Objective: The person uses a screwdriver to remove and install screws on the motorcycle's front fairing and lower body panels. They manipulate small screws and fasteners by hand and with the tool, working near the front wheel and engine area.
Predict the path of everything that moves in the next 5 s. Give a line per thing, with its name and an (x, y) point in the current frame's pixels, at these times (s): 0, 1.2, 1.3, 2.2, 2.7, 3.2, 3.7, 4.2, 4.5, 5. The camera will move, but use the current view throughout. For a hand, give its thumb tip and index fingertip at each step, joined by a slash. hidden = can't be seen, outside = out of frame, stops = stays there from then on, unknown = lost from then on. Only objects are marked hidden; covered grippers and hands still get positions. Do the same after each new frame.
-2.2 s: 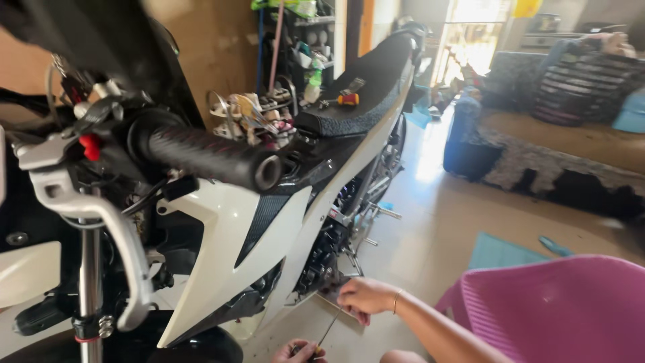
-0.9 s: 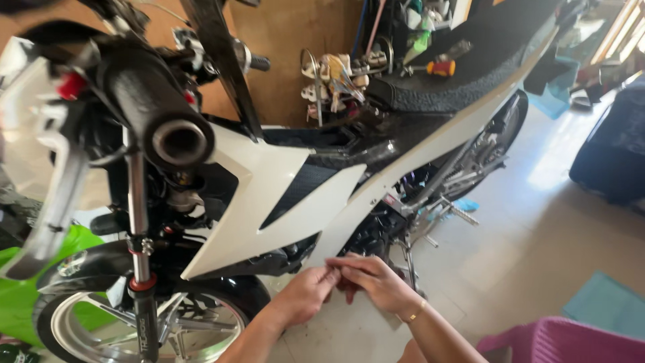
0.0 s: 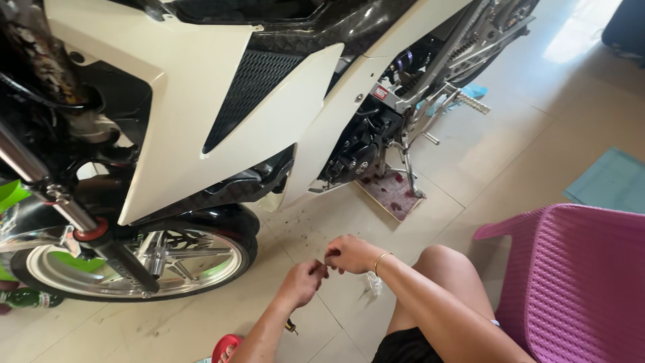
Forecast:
black and yellow T-handle hex key: (292, 321) hidden hidden (305, 285) (309, 285) (304, 310) (324, 274) (352, 231) (358, 219) (358, 217)
small silver bolt: hidden hidden hidden (318, 240) (321, 240) (340, 255) (361, 272) (383, 289) stops
left hand: (324, 267)/(324, 279) (315, 271)/(319, 276) (314, 267)/(318, 270) (314, 243)/(319, 247) (317, 242)/(320, 247) (319, 267)/(318, 272) (311, 231)/(320, 238) (342, 206)/(344, 208) (350, 208)/(352, 208) (351, 204)/(352, 200)
right hand: (330, 263)/(329, 265) (326, 257)/(329, 263) (326, 251)/(325, 255) (324, 239)/(317, 236) (325, 241)/(320, 238) (337, 271)/(342, 270) (334, 280)/(329, 280) (351, 233)/(348, 236) (357, 221)/(350, 229) (359, 216)/(351, 222)

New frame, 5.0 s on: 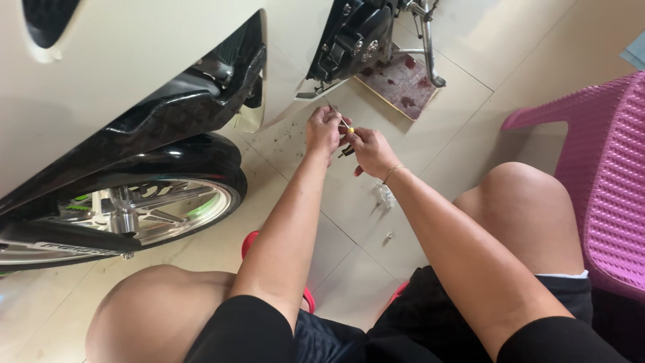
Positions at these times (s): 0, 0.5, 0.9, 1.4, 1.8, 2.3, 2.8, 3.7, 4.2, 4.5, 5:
left hand: (339, 115)/(340, 110) (339, 113)/(336, 104) (346, 113)/(346, 121) (345, 111)/(349, 120) (339, 110)/(348, 118) (351, 112)/(350, 119) (341, 113)/(348, 112) (332, 98)/(346, 100) (331, 99)/(343, 99) (331, 97)/(346, 97) (347, 105)/(349, 117)
right hand: (349, 132)/(341, 140) (350, 133)/(339, 141) (352, 126)/(344, 132) (347, 150)/(355, 146) (352, 146)/(361, 115) (356, 157)/(341, 145) (359, 136)/(359, 140) (354, 133)/(347, 141) (356, 135)/(352, 140) (358, 136)/(354, 141) (361, 137)/(365, 129)

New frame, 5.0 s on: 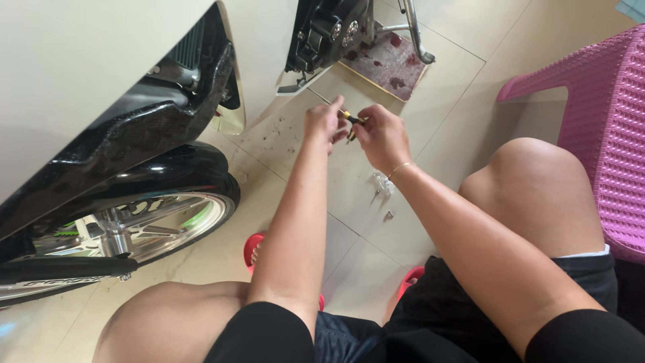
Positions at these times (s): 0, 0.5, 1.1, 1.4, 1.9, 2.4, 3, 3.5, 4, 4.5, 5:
left hand: (340, 96)/(343, 109) (344, 102)/(344, 114) (342, 101)/(344, 113) (342, 100)/(344, 112) (343, 101)/(345, 114) (341, 99)/(344, 113) (341, 99)/(343, 113) (340, 107)/(338, 122) (337, 101)/(342, 113) (341, 101)/(343, 111) (340, 105)/(346, 103)
right hand: (358, 129)/(362, 120) (355, 128)/(356, 118) (357, 127)/(357, 117) (358, 127)/(358, 117) (359, 128)/(359, 117) (359, 120)/(360, 118) (359, 119)/(357, 118) (357, 132)/(345, 131) (359, 123)/(361, 119) (363, 124)/(354, 107) (367, 112)/(364, 137)

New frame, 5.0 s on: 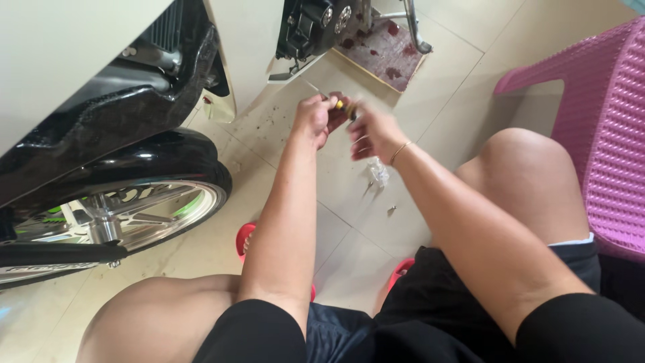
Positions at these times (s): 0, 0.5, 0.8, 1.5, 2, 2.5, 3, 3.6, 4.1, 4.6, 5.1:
left hand: (334, 98)/(341, 96) (345, 99)/(345, 104) (336, 107)/(341, 99) (337, 105)/(338, 95) (341, 101)/(342, 105) (345, 101)/(344, 108) (333, 108)/(337, 94) (337, 109)/(341, 108) (334, 105)/(339, 108) (334, 110)/(324, 92) (332, 111)/(335, 96)
right hand: (362, 106)/(358, 131) (358, 117)/(361, 113) (341, 127)/(349, 137) (354, 113)/(346, 130) (359, 112)/(368, 106) (346, 121)/(350, 101) (356, 106)/(346, 137) (369, 100)/(365, 101) (344, 112)/(357, 115) (349, 107)/(350, 136) (350, 128)/(358, 122)

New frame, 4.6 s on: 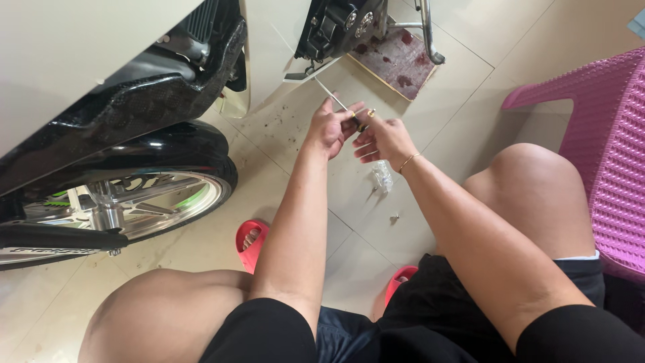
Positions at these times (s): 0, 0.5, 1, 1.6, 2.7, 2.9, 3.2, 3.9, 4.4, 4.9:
black and yellow T-handle hex key: (351, 114) (350, 114) (351, 117) (346, 119) (337, 148) (323, 166) (322, 185) (308, 193) (288, 187) (303, 236)
small silver bolt: hidden hidden hidden hidden (344, 117) (337, 137) (320, 148) (311, 160) (298, 149) (310, 206)
left hand: (348, 112)/(337, 94) (345, 113)/(349, 99) (345, 108)/(349, 101) (342, 110)/(347, 98) (345, 145)/(348, 150) (328, 162)/(332, 166) (315, 150)/(326, 159) (304, 164)/(313, 164) (296, 164)/(302, 157) (307, 210)/(311, 210)
right hand: (365, 110)/(362, 139) (362, 131)/(372, 126) (396, 84)/(396, 82) (325, 75)/(318, 79) (337, 116)/(336, 112) (340, 138)/(340, 141) (321, 144)/(324, 146) (347, 165)/(351, 152) (308, 184)/(312, 179) (346, 204)/(355, 198)

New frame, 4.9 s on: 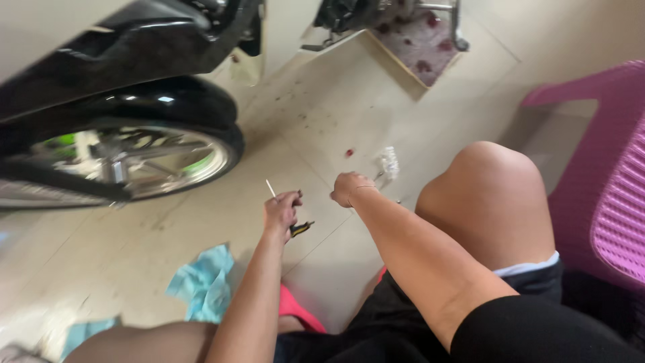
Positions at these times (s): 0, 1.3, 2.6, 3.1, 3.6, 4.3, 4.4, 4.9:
black and yellow T-handle hex key: (289, 222) (272, 176) (211, 213) (209, 227) (202, 232) (189, 229) (198, 226) (233, 208)
small silver bolt: (299, 194) (292, 181) (239, 177) (234, 183) (223, 185) (214, 186) (218, 181) hidden
silver knurled washer: hidden hidden (253, 188) (234, 187) (232, 189) (242, 173) (269, 155) hidden
left hand: (297, 197)/(301, 198) (288, 184)/(292, 182) (237, 191)/(243, 174) (220, 193)/(241, 175) (211, 198)/(228, 179) (209, 199)/(219, 181) (215, 191)/(225, 182) (235, 173)/(242, 171)
right hand: (335, 196)/(345, 192) (357, 178)/(354, 170) (247, 198)/(255, 191) (230, 200)/(243, 190) (225, 197)/(234, 191) (244, 185)/(249, 181) (277, 165)/(279, 168) (322, 176)/(331, 172)

